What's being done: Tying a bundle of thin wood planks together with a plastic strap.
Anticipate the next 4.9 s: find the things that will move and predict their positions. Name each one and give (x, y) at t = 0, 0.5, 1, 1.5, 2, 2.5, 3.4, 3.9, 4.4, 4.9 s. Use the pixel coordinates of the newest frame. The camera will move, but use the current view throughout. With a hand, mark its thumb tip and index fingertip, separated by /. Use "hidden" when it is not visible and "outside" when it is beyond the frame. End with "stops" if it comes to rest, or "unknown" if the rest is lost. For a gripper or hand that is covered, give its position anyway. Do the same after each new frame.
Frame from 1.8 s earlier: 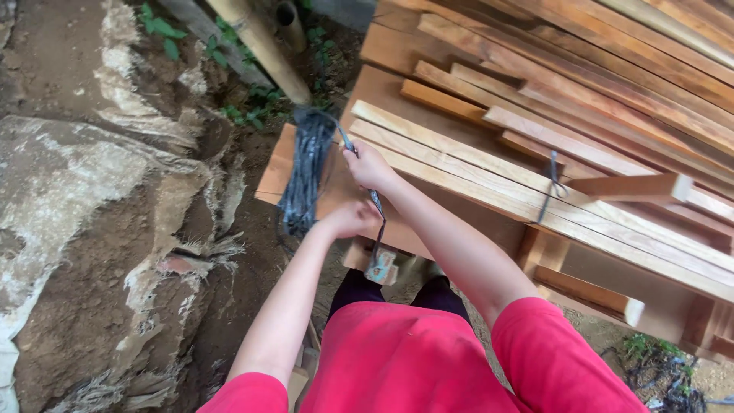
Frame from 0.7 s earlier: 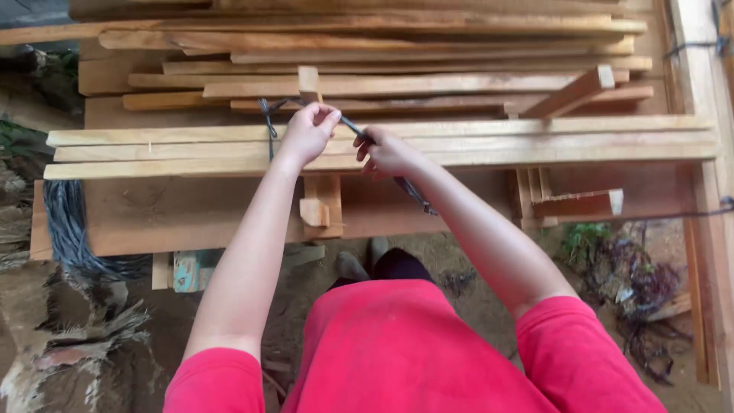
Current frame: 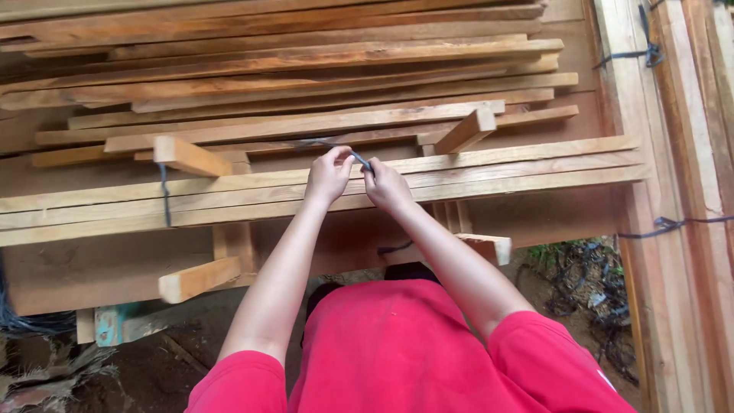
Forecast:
black plastic strap: (369, 169) (377, 175) (365, 222) (394, 229) (383, 231) (363, 148) (372, 164) (374, 156) (376, 144) (377, 165)
left hand: (352, 160)/(352, 149) (369, 184)/(356, 155) (332, 161)/(335, 148) (356, 172)/(351, 165) (387, 168)/(382, 175) (376, 157)/(374, 167) (384, 168)/(380, 176) (383, 163)/(380, 173) (383, 150)/(378, 168) (385, 164)/(380, 174)
right hand: (366, 171)/(367, 173) (370, 178)/(377, 171) (387, 226)/(373, 223) (395, 231)/(389, 238) (388, 218)/(378, 226) (390, 202)/(386, 228) (398, 174)/(393, 203) (398, 171)/(392, 200) (396, 176)/(392, 206) (396, 189)/(388, 225)

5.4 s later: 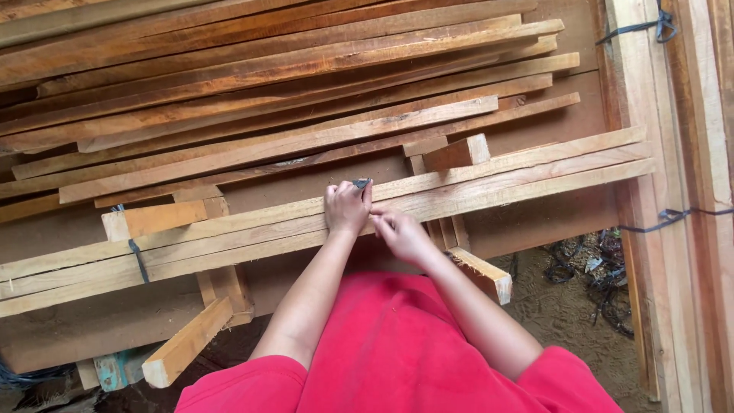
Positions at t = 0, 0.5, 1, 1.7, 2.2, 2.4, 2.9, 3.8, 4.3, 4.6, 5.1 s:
black plastic strap: (362, 185) (377, 206) (377, 192) (363, 174) (373, 193) (374, 196) (357, 177) (368, 190) (365, 188) (369, 188) (369, 192)
left hand: (370, 183)/(363, 195) (363, 188)/(366, 187) (358, 182)/(366, 187) (367, 163)/(365, 178) (364, 171)/(362, 184) (365, 186)/(366, 183) (364, 185)/(363, 186) (364, 175)/(362, 182) (366, 169)/(366, 175) (371, 158)/(376, 170) (364, 171)/(370, 176)
right hand: (374, 219)/(378, 235) (376, 177)/(371, 193) (374, 190)/(363, 180) (362, 189)/(361, 194) (376, 177)/(369, 182) (375, 176)/(370, 185) (375, 190)/(369, 188) (372, 191)/(374, 196) (368, 205)/(376, 210) (369, 204)/(377, 214) (371, 207)/(377, 217)

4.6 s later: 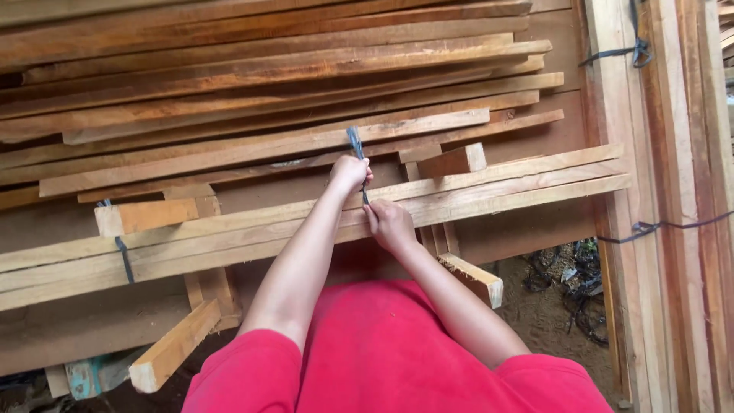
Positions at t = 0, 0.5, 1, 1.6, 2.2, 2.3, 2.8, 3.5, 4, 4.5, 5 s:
black plastic strap: (365, 193) (364, 197) (368, 200) (366, 189) (365, 189) (366, 188) (370, 176) (364, 188) (365, 188) (364, 186) (361, 182)
left hand: (366, 163)/(371, 175) (358, 175)/(363, 181) (360, 168)/(367, 176) (366, 165)/(371, 177) (368, 177)/(373, 186) (367, 176)/(373, 184) (380, 185)/(372, 194) (349, 143)/(360, 156) (370, 180)/(369, 191) (367, 179)/(368, 186) (363, 174)/(362, 183)
right hand: (367, 208)/(373, 218) (369, 211)/(374, 222) (373, 165)/(364, 181) (362, 208)/(364, 217) (361, 207)/(364, 215) (362, 208)/(364, 216) (358, 212)/(364, 217) (359, 210)/(364, 215) (361, 209)/(364, 214) (365, 203)/(366, 219) (366, 189)/(358, 199)

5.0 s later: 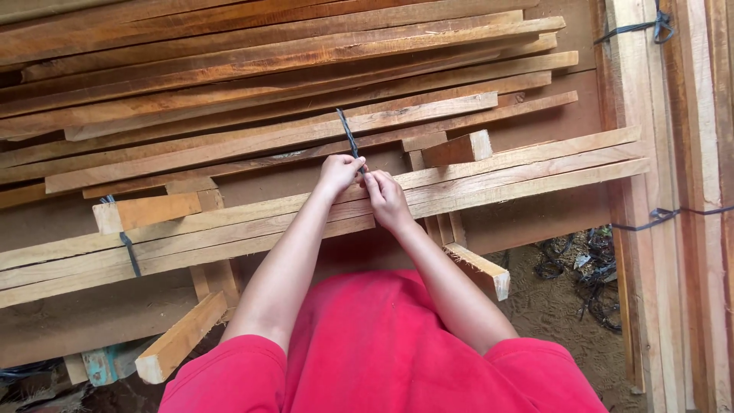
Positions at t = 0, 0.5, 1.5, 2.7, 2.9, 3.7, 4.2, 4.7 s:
black plastic strap: (364, 170) (360, 154) (372, 186) (374, 193) (374, 193) (374, 195) (371, 174) (370, 170)
right hand: (368, 176)/(360, 187) (364, 170)/(362, 170) (367, 167)/(365, 178) (371, 179)/(371, 183) (370, 184)/(369, 187) (373, 180)/(378, 179) (369, 197)/(377, 197) (365, 189)/(379, 197)

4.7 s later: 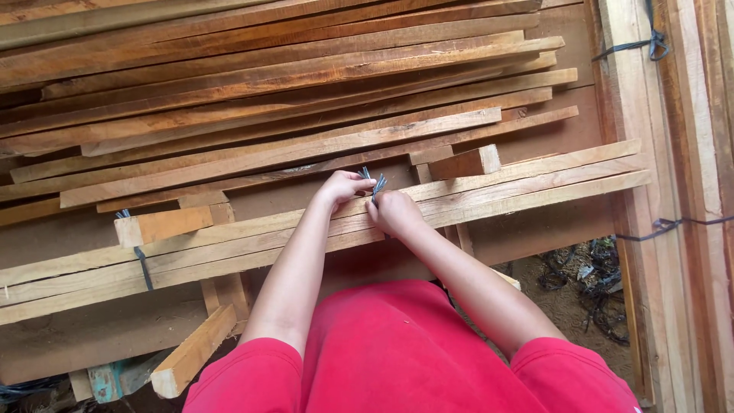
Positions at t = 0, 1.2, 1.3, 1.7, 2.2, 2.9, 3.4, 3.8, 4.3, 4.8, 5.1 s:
black plastic strap: (375, 187) (382, 221) (382, 221) (383, 220) (388, 232) (404, 254) (395, 261) (394, 260) (396, 229) (379, 232) (374, 206)
bundle of thin pale wood planks: (275, 240) (275, 240) (275, 240) (270, 239) (270, 242) (280, 273) (279, 281) (275, 279) (278, 262) (271, 259) (268, 250)
left hand: (376, 184)/(370, 185) (323, 225)/(306, 214) (323, 226)/(306, 219) (326, 228)/(310, 221) (331, 234)/(309, 210) (330, 275)/(319, 241) (244, 303)/(279, 286) (258, 281)/(290, 269) (245, 277)/(277, 265) (240, 270)/(261, 261) (244, 258)/(263, 254)
right hand: (371, 206)/(384, 214) (343, 220)/(356, 201) (339, 222)/(356, 206) (342, 221)/(361, 208) (348, 231)/(363, 198) (372, 270)/(372, 233) (339, 288)/(335, 250) (340, 284)/(337, 248) (333, 271)/(338, 231) (308, 267)/(323, 232) (317, 248)/(313, 204)

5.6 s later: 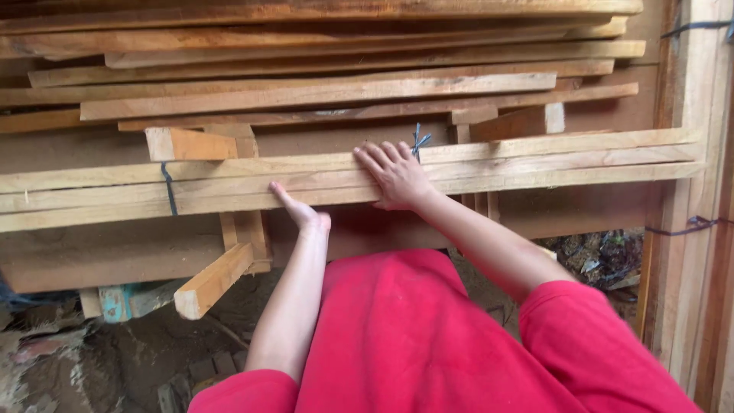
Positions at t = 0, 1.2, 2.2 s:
black plastic strap: (419, 147) (421, 182) (419, 184)
left hand: (269, 189)/(285, 188) (252, 187)/(266, 194) (250, 193)/(264, 192)
right hand: (379, 206)/(358, 148) (366, 177)/(392, 161) (385, 174)/(399, 167)

